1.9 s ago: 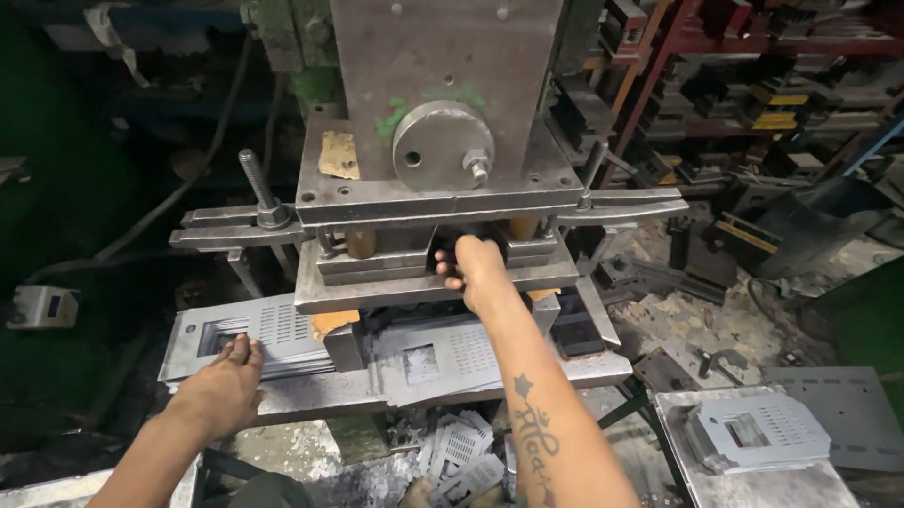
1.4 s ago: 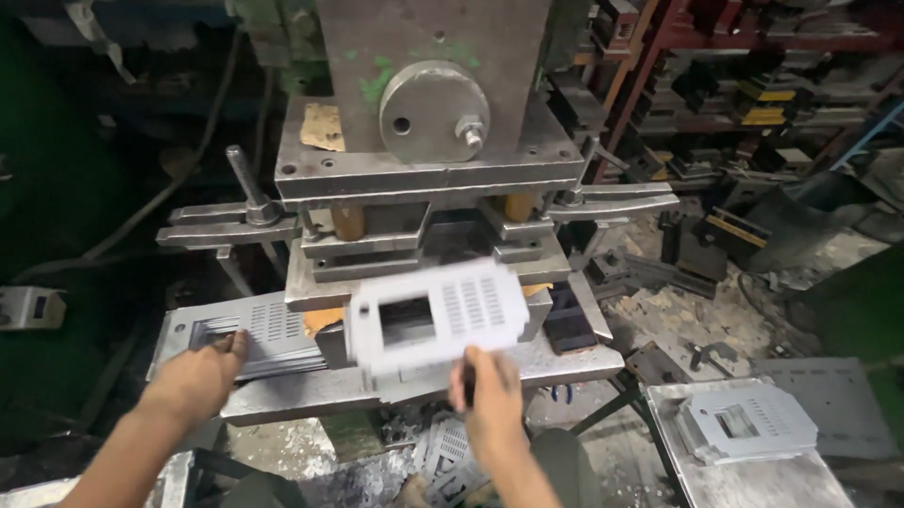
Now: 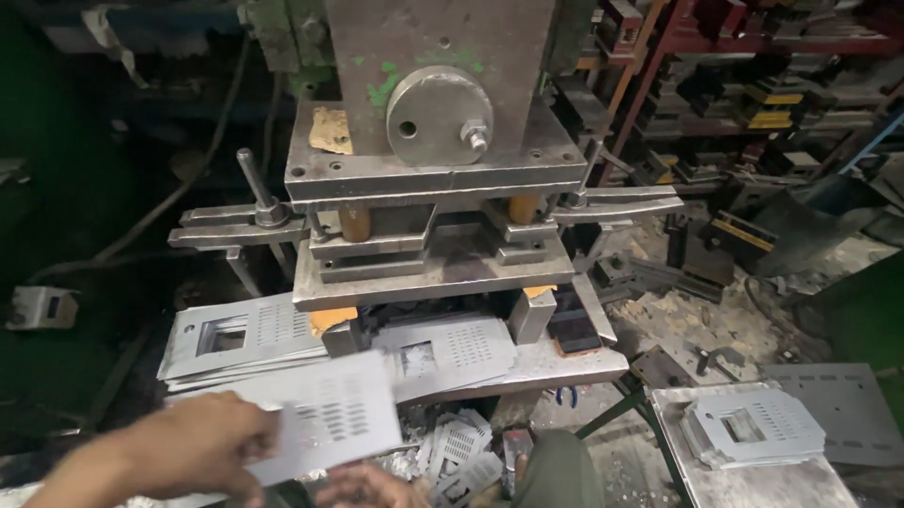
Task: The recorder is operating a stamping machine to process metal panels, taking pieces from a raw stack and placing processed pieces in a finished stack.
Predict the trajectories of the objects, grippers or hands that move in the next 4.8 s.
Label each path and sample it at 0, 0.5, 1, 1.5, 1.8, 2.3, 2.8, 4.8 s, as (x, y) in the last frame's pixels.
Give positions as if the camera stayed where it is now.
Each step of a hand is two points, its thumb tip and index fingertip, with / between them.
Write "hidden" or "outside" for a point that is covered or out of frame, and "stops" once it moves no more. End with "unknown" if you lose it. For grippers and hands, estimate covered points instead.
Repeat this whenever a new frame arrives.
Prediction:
slotted grey metal panel: (282, 423) (439, 302) (458, 234) (456, 228) (456, 225) (455, 224) hidden (439, 354)
slotted grey metal panel: (247, 332) (247, 332) (247, 332) (247, 332) (247, 332) (247, 332) (247, 332) (292, 432)
left hand: (252, 507)/(253, 467) (289, 379)/(272, 334) (254, 395)/(249, 350) (254, 395)/(248, 347) (261, 397)/(249, 348) (260, 399)/(247, 348) (258, 399)/(249, 346) outside/(258, 475)
right hand: (343, 494)/(334, 453) (481, 338)/(475, 344) (448, 269)/(435, 267) (466, 249)/(451, 244) (456, 247)/(443, 249) (456, 246)/(443, 247) (461, 250)/(445, 250) (351, 491)/(341, 459)

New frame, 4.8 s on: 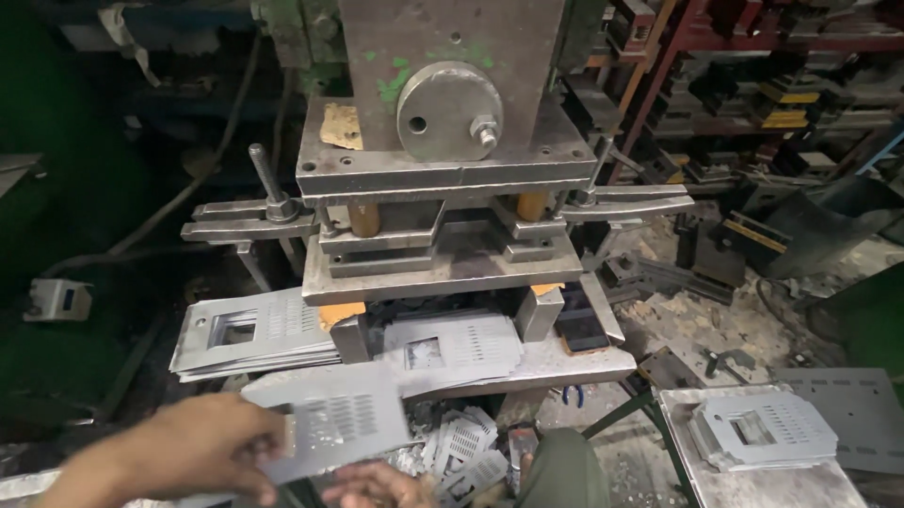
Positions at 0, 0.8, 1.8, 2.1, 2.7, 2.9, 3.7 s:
slotted grey metal panel: (299, 426) (445, 269) (460, 221) (465, 220) (465, 219) (465, 219) hidden
left hand: (265, 505)/(266, 468) (255, 377)/(242, 346) (257, 381)/(241, 335) (256, 371)/(243, 336) (256, 369)/(241, 347) (255, 368)/(240, 347) (229, 370)/(238, 347)
right hand: (357, 485)/(348, 454) (493, 269)/(488, 282) (459, 247)/(443, 250) (468, 245)/(453, 242) stops

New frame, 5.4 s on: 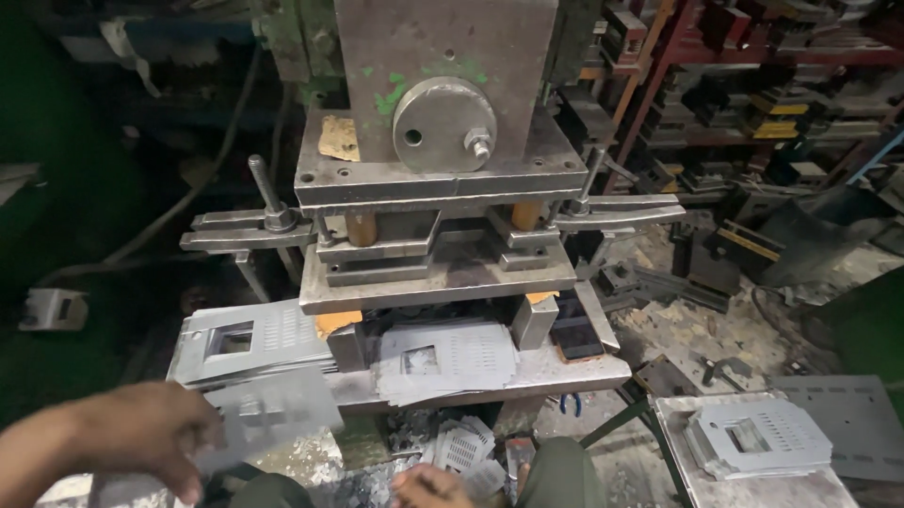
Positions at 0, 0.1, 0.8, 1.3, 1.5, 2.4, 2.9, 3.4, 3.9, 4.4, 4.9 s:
slotted grey metal panel: (233, 421) (262, 432) (450, 273) (463, 231) (462, 228) (464, 231) (455, 254) (446, 280) (444, 358) stops
slotted grey metal panel: (254, 337) (254, 337) (254, 337) (254, 337) (254, 337) (254, 337) (254, 337) (254, 337) (247, 332) (284, 444) (439, 354)
left hand: (190, 496)/(202, 459) outside/(229, 469) (265, 404)/(247, 347) (258, 398)/(249, 347) (257, 396)/(249, 348) (243, 393)/(247, 351) (233, 396)/(248, 350) (229, 383)/(244, 345) (226, 374)/(234, 359) (264, 503)/(261, 484) (293, 372)/(282, 341)

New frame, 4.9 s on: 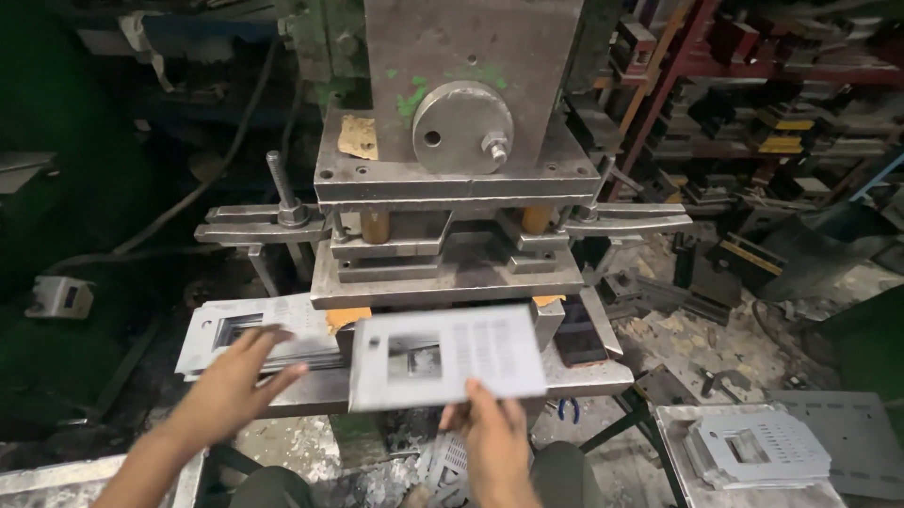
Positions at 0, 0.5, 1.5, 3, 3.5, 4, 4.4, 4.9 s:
slotted grey metal panel: (446, 357) (476, 243) (478, 236) (469, 345) (446, 355) stops
slotted grey metal panel: (260, 327) (260, 327) (260, 327) (270, 328) (243, 370) (391, 359) (464, 250) (475, 233)
left hand: (300, 371)/(289, 341) (266, 395)/(249, 343) (262, 409)/(252, 344) (237, 366)/(239, 350) (230, 426)/(222, 405) (328, 400)/(329, 349) (282, 383)/(257, 339) (279, 386)/(259, 340)
right hand: (474, 389)/(465, 384) (477, 283)/(469, 275) (472, 260)/(462, 258) (500, 384)/(493, 389) (427, 453)/(418, 455) (429, 395)/(428, 378) (490, 268)/(483, 266) (475, 260)/(463, 265)

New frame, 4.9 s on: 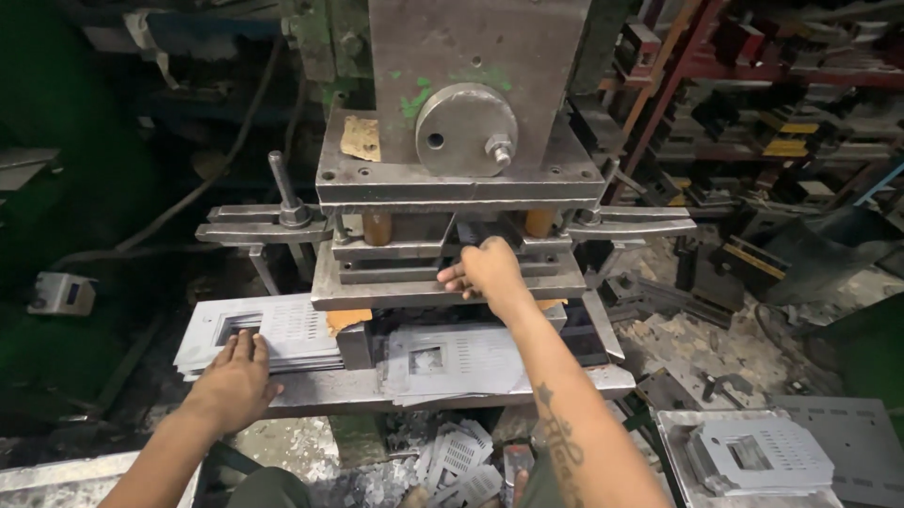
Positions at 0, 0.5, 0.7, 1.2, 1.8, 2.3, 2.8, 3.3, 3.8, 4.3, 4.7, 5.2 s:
slotted grey metal panel: (473, 234) (462, 251) (470, 236) (467, 231) (469, 230) (470, 230) (465, 281) (459, 343) (441, 353) stops
slotted grey metal panel: (261, 329) (261, 329) (261, 329) (261, 329) (261, 329) (261, 329) (261, 329) (261, 329) (254, 329) (215, 389) (338, 414) (445, 275)
left hand: (273, 387)/(253, 340) (269, 391)/(249, 343) (269, 393)/(250, 343) (267, 393)/(248, 342) (273, 400)/(249, 343) (274, 398)/(251, 341) (269, 394)/(252, 341) (235, 359)/(243, 342) (233, 382)/(234, 341) (199, 438)/(203, 418) (295, 496)/(301, 452) (278, 365)/(265, 338)
right hand: (472, 262)/(461, 267) (466, 263)/(461, 259) (468, 258)/(464, 249) (474, 259)/(465, 243) (462, 260)/(451, 256) (463, 261)/(452, 254) (471, 258)/(461, 248) (489, 379)/(484, 383) (443, 436)/(435, 452) (438, 456)/(430, 469) (365, 457)/(367, 420) (472, 283)/(463, 285)

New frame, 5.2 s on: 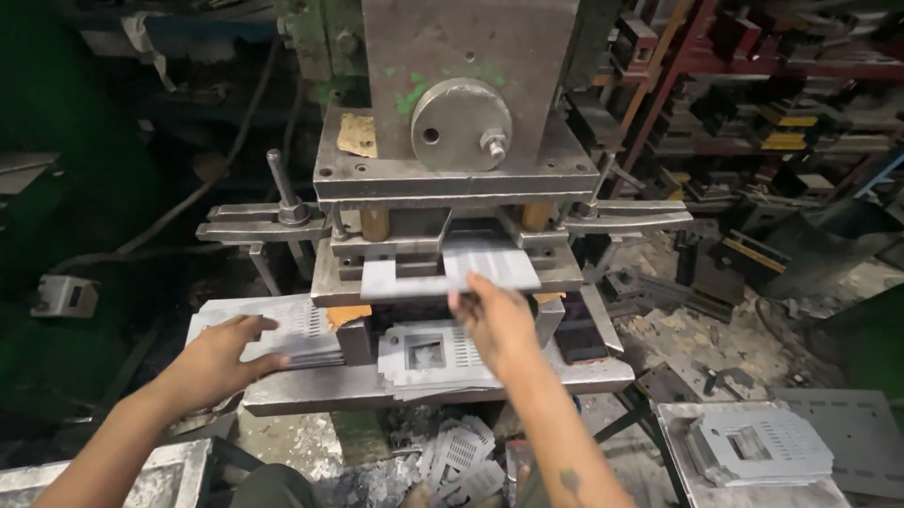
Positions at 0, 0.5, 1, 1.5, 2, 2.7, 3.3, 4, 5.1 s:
slotted grey metal panel: (449, 272) (462, 244) (464, 257) (472, 231) (474, 232) (474, 228) (461, 282) (445, 353) (445, 353)
slotted grey metal panel: (268, 325) (268, 325) (268, 325) (268, 325) (268, 325) (268, 325) (268, 325) (256, 335) (456, 266)
left hand: (284, 365)/(270, 338) (258, 374)/(254, 346) (256, 385)/(254, 351) (255, 389)/(255, 347) (263, 390)/(256, 347) (261, 386)/(256, 343) (256, 375)/(255, 354) (235, 377)/(236, 356) (283, 388)/(258, 331)
right hand: (477, 281)/(468, 283) (461, 257)/(448, 258) (447, 277)/(442, 273) (469, 250)/(452, 249) (469, 256)/(455, 251) (467, 252)/(456, 253) (475, 252)/(463, 245) (470, 381)/(459, 399) (488, 281)/(481, 285)

